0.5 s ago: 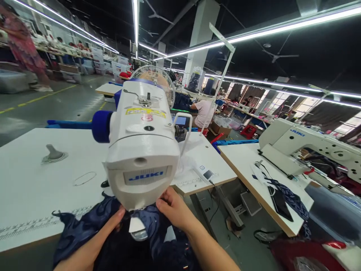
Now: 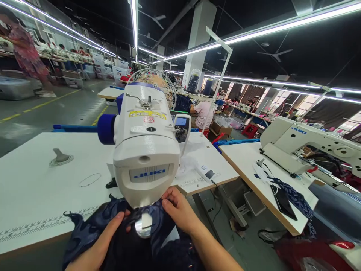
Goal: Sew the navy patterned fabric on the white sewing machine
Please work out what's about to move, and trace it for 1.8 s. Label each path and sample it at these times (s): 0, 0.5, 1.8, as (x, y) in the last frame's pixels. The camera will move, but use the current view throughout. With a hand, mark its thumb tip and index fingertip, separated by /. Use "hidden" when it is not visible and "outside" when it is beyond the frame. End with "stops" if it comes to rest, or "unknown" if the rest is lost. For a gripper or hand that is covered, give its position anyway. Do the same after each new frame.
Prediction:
navy patterned fabric garment: (135, 245) (142, 269) (139, 258)
right hand: (162, 204)/(162, 201) (199, 259)/(188, 258) (156, 233)/(154, 236)

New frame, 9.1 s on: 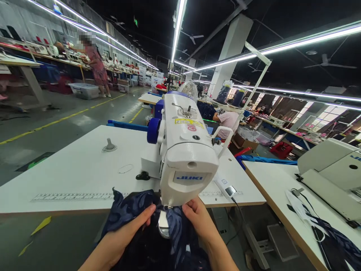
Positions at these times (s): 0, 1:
navy patterned fabric garment: (155, 241) outside
left hand: (155, 204)/(149, 222) (137, 219)/(151, 221)
right hand: (181, 205)/(184, 205) outside

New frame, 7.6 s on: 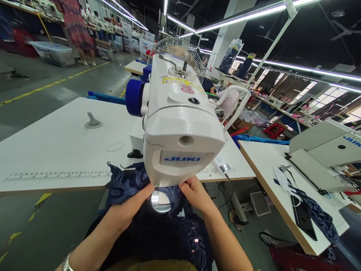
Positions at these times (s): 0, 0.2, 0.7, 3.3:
navy patterned fabric garment: (160, 230) (159, 230) (152, 230) (135, 237)
left hand: (156, 180)/(156, 168) (157, 180)/(158, 173) (159, 181)/(157, 172) (152, 245)/(154, 251)
right hand: (180, 184)/(178, 181) (180, 184)/(177, 181) (178, 184)/(177, 182) (171, 228)/(169, 231)

